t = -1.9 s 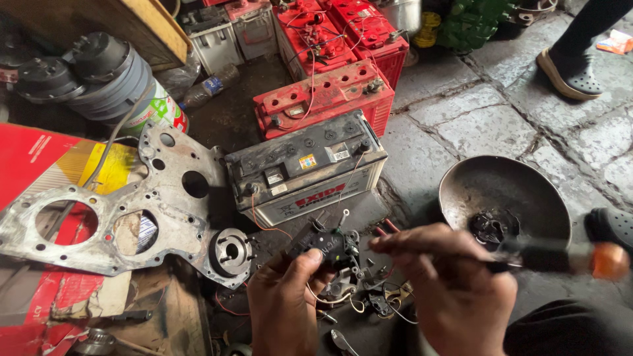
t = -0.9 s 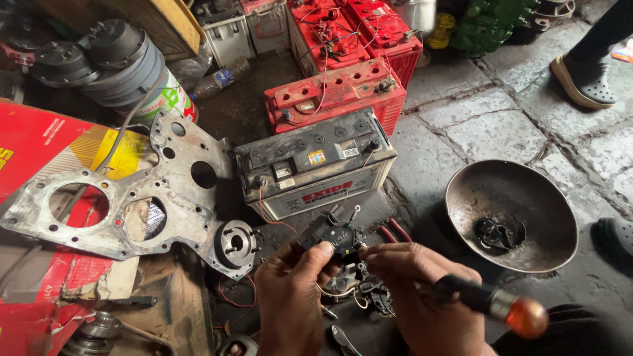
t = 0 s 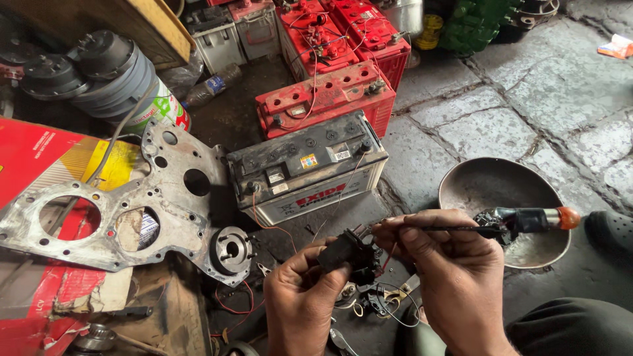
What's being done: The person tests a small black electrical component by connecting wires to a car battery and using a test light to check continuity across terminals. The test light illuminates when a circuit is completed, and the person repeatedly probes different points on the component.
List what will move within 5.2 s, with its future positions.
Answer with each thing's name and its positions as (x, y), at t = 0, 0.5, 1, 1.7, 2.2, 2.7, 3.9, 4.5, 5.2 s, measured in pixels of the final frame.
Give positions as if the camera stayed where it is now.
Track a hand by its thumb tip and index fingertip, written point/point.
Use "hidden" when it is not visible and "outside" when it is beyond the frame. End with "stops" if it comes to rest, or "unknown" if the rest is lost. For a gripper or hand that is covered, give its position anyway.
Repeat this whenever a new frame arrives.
small black electrical component: (351, 255) (354, 256) (353, 258) (352, 255) (352, 257) (354, 256) (354, 258) (352, 257) (329, 250)
test light with orange bulb: (526, 220) (533, 219) (533, 218) (529, 210) (527, 214) (530, 215) (535, 219) (532, 221) (451, 175)
thin battery lead wire: (321, 225) (322, 225) (323, 225) (322, 225) (323, 225) (324, 224) (324, 225) (324, 225) (328, 213)
left hand: (344, 266)/(342, 249) (348, 271)/(346, 257) (350, 271)/(347, 255) (345, 270)/(344, 254) (345, 269)/(344, 255) (347, 272)/(344, 258) (348, 273)/(347, 260) (347, 274)/(346, 259) (320, 263)/(326, 248)
right hand: (412, 232)/(408, 224) (422, 223)/(418, 215) (416, 228)/(410, 222) (423, 224)/(417, 218) (418, 229)/(414, 221) (418, 227)/(415, 218) (417, 226)/(412, 219) (413, 228)/(409, 220) (413, 233)/(399, 224)

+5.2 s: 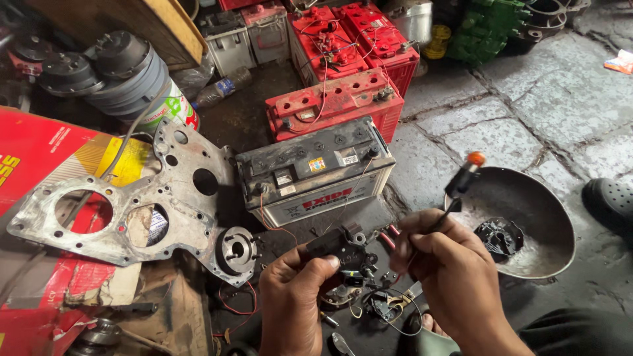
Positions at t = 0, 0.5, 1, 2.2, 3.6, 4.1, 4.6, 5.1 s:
small black electrical component: (339, 251) (373, 312) (393, 309) (409, 236) (375, 266) (388, 287) stops
test light with orange bulb: (462, 181) (371, 226) (380, 217) (436, 176) (411, 188) (508, 173) (478, 191) (484, 188)
thin battery lead wire: (339, 215) (328, 228) (330, 226) (329, 223) (336, 217) (333, 222) stops
left hand: (331, 264)/(337, 249) (363, 299)/(372, 306) (356, 281)/(371, 285) (348, 263)/(349, 259) (346, 267)/(335, 260) (365, 281)/(356, 271) (364, 285)/(360, 268) (361, 281)/(355, 270)
right hand: (423, 238)/(409, 228) (373, 281)/(362, 263) (387, 273)/(382, 261) (428, 215)/(427, 230) (428, 213)/(408, 225) (446, 223)/(442, 213) (418, 241)/(415, 234) (428, 246)/(426, 241)

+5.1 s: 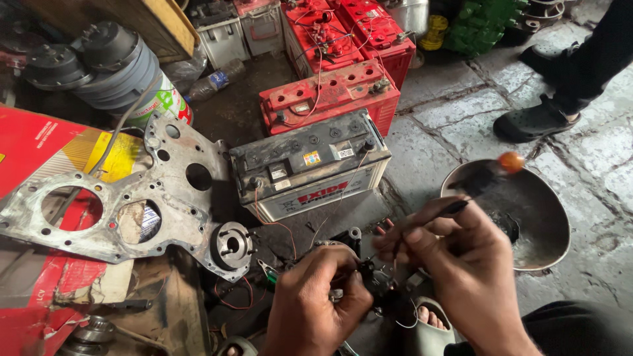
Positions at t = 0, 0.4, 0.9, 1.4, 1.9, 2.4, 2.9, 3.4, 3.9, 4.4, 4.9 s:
small black electrical component: (381, 283) (352, 268) (335, 255) (334, 255) (335, 255) (334, 255) (357, 268) (370, 251) (381, 226) (379, 223) (360, 241)
test light with orange bulb: (480, 181) (559, 280) (513, 324) (484, 328) (536, 306) (526, 312) (455, 204) (436, 200) (456, 189) (458, 192) (429, 201)
thin battery lead wire: (324, 220) (323, 207) (323, 208) (324, 208) (325, 206) (327, 206) (329, 207) (334, 205) (324, 216) stops
left hand: (355, 276)/(349, 265) (327, 252)/(317, 246) (312, 246)/(298, 240) (313, 247)/(298, 241) (311, 245)/(298, 241) (307, 243)/(294, 238) (334, 259)/(322, 250) (325, 242)/(326, 236) (342, 255)/(348, 262) (341, 256)/(346, 256) (325, 255)/(339, 245)
right hand: (423, 240)/(421, 235) (442, 232)/(440, 228) (414, 320)/(401, 293) (419, 323)/(403, 307) (422, 279)/(418, 277) (412, 292)/(412, 290) (423, 249)/(417, 241) (401, 238)/(388, 238) (414, 222)/(402, 225) (410, 229)/(401, 220) (395, 236)/(383, 236)

